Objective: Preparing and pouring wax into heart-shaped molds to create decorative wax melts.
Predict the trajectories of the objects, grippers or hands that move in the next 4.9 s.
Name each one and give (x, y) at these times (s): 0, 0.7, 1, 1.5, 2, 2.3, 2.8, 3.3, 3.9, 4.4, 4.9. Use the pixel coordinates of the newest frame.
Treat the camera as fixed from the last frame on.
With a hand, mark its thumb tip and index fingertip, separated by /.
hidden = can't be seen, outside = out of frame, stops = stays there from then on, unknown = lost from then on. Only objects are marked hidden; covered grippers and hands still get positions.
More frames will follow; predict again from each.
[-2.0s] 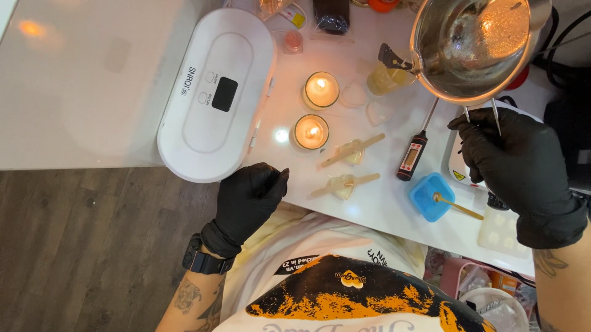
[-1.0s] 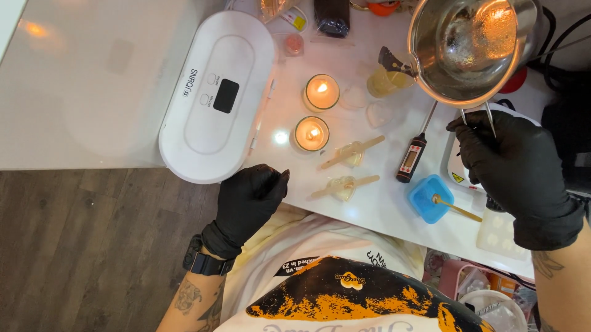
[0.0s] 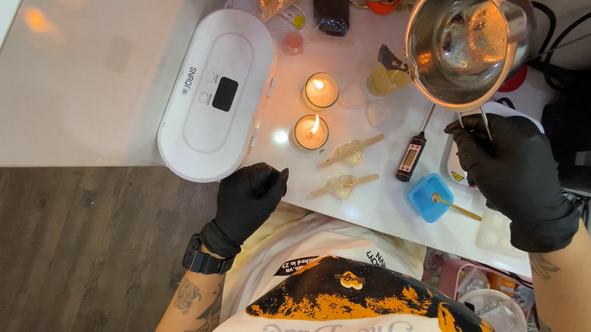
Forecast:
stainless steel melting pot: (464, 50) (465, 51) (462, 51) (459, 49) (455, 50) (452, 51) (450, 55) (451, 56) (451, 57) (488, 54) (515, 64)
right hand: (456, 139)/(452, 133) (455, 138)/(453, 135) (455, 141)/(452, 131) (451, 139)/(451, 128) (449, 138)/(449, 128) (446, 139)/(449, 131) (444, 141)/(447, 133) (443, 141)/(453, 139) (445, 142)/(447, 132) (461, 140)/(446, 143) (511, 151)/(487, 148)

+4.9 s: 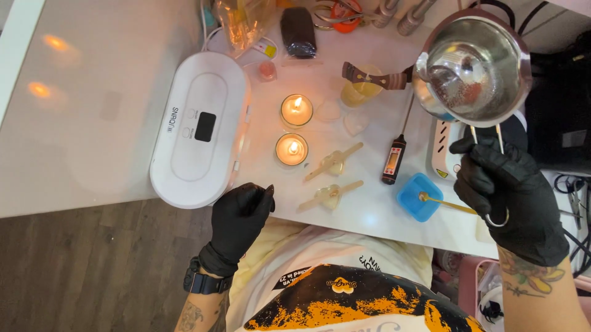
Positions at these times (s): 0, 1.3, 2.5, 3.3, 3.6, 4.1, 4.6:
stainless steel melting pot: (473, 68) (536, 129) stops
left hand: (272, 193)/(268, 207) (277, 192)/(273, 208) (277, 193)/(269, 205) (278, 193)/(269, 205) (278, 190)/(270, 203) (260, 172)/(255, 192) (254, 181)/(254, 194)
right hand: (481, 149)/(460, 148) (546, 227)/(528, 206) (403, 77)/(381, 71) (409, 71)/(390, 64) (435, 95)/(430, 85) (413, 255)/(407, 247) (431, 256)/(428, 245)

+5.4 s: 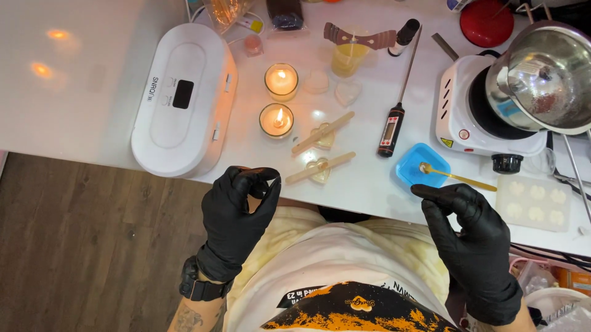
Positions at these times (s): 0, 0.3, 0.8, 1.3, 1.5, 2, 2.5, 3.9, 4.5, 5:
clear heart-shaped mold with white wax: (346, 93) (346, 93) (346, 93) (346, 93) (343, 113) (335, 169) (325, 236) (337, 242) (331, 233) (373, 234)
long gold spoon: (458, 178) (458, 178) (458, 178) (458, 178) (458, 178) (458, 178) (458, 178) (440, 157) (379, 222) (394, 219)
left hand: (275, 183)/(268, 174) (275, 184)/(270, 176) (265, 191)/(265, 181) (262, 194)/(264, 182) (262, 198)/(261, 184) (257, 198)/(258, 184) (299, 205)/(333, 220) (325, 204)/(357, 240) (313, 213)/(350, 217) (364, 218)/(387, 217)
right hand: (424, 205)/(422, 187) (421, 213)/(418, 196) (428, 196)/(422, 178) (381, 121)/(393, 104) (345, 94)/(374, 74) (362, 90)/(388, 80) (324, 248)/(327, 211) (463, 173)/(469, 176) (440, 275)/(428, 241) (451, 261)/(439, 213)

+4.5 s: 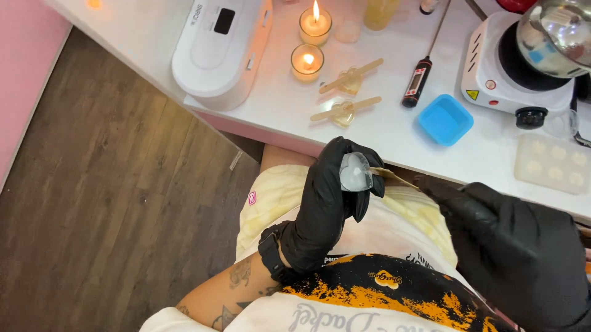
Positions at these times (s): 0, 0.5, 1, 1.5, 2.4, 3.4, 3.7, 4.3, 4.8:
clear heart-shaped mold with white wax: (356, 172) (394, 171) (372, 179) (376, 181) (380, 198) (374, 201) stops
long gold spoon: (399, 179) (418, 172) (480, 147) outside outside stops
left hand: (339, 153)/(373, 165) (391, 151)/(410, 166) (360, 159)/(378, 170) (365, 163)/(380, 162) (384, 202)/(388, 176) (381, 212)/(380, 173) (378, 210)/(378, 173) (379, 210)/(378, 173) (377, 203)/(382, 173)
right hand: (458, 234)/(447, 200) (470, 215)/(461, 169) (484, 174)/(480, 161) outside unknown

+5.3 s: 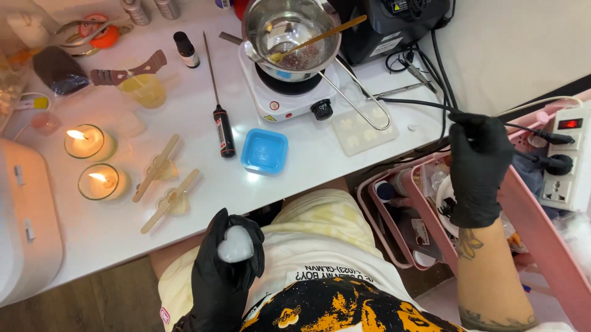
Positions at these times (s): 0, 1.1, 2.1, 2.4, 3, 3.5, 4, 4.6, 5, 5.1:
clear heart-shaped mold with white wax: (235, 245) (250, 228) (245, 242) (244, 244) (265, 243) (235, 216) (231, 217) (239, 235) (233, 237) (229, 237)
small silver scraping tool: hidden hidden (273, 234) (273, 236) (280, 229) (286, 208) (264, 207) (268, 228) (264, 227) (263, 225)
left hand: (229, 228)/(247, 224) (217, 200)/(268, 223) (265, 239)/(255, 226) (275, 236)/(253, 186) (281, 234)/(282, 194) (247, 200)/(255, 176) (206, 201)/(231, 171) (215, 207)/(246, 206) (217, 201)/(239, 216) (216, 198)/(237, 212)
right hand: (453, 125)/(458, 116) (365, 221)/(340, 204) (313, 242)/(307, 222) (314, 250)/(299, 225) (315, 231)/(301, 215) (316, 229)/(311, 207) (307, 213)/(307, 181) (313, 252)/(305, 223) (309, 238)/(291, 210) (315, 239)/(293, 210)

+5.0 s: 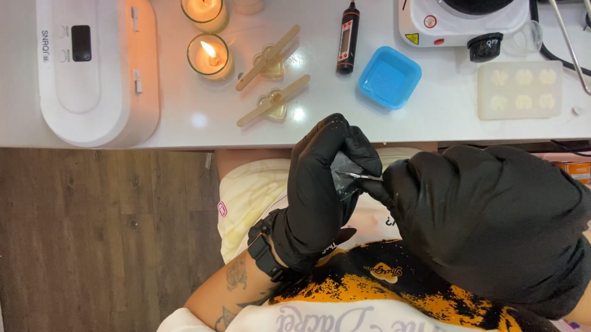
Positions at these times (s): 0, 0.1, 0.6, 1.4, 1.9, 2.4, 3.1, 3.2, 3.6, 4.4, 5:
clear heart-shaped mold with white wax: (344, 175) (345, 174) (344, 182) (354, 189) (360, 189) (360, 185) (354, 181) (353, 182) (325, 181) (321, 164) (440, 131)
small silver scraping tool: (367, 177) (364, 174) (369, 177) (371, 184) (371, 189) (372, 186) (379, 180) (375, 184) (352, 189) (335, 170) (428, 134)
left hand: (344, 128)/(356, 154) (351, 124)/(359, 149) (356, 139)/(414, 107) (392, 181)/(412, 136) (388, 185)/(413, 145) (386, 165)/(430, 132) (369, 162)/(412, 115) (356, 151)/(402, 117) (325, 147)/(359, 112) (328, 133)/(309, 56) (440, 83)/(471, 112)
right hand: (419, 208)/(409, 170) (422, 212)/(408, 171) (406, 207)/(418, 172) (396, 200)/(413, 194) (395, 204)/(406, 198) (402, 197)/(418, 196) (414, 210)/(436, 204) (422, 225)/(443, 201) (407, 247)/(420, 210) (359, 187)/(374, 184) (474, 183)/(485, 168)

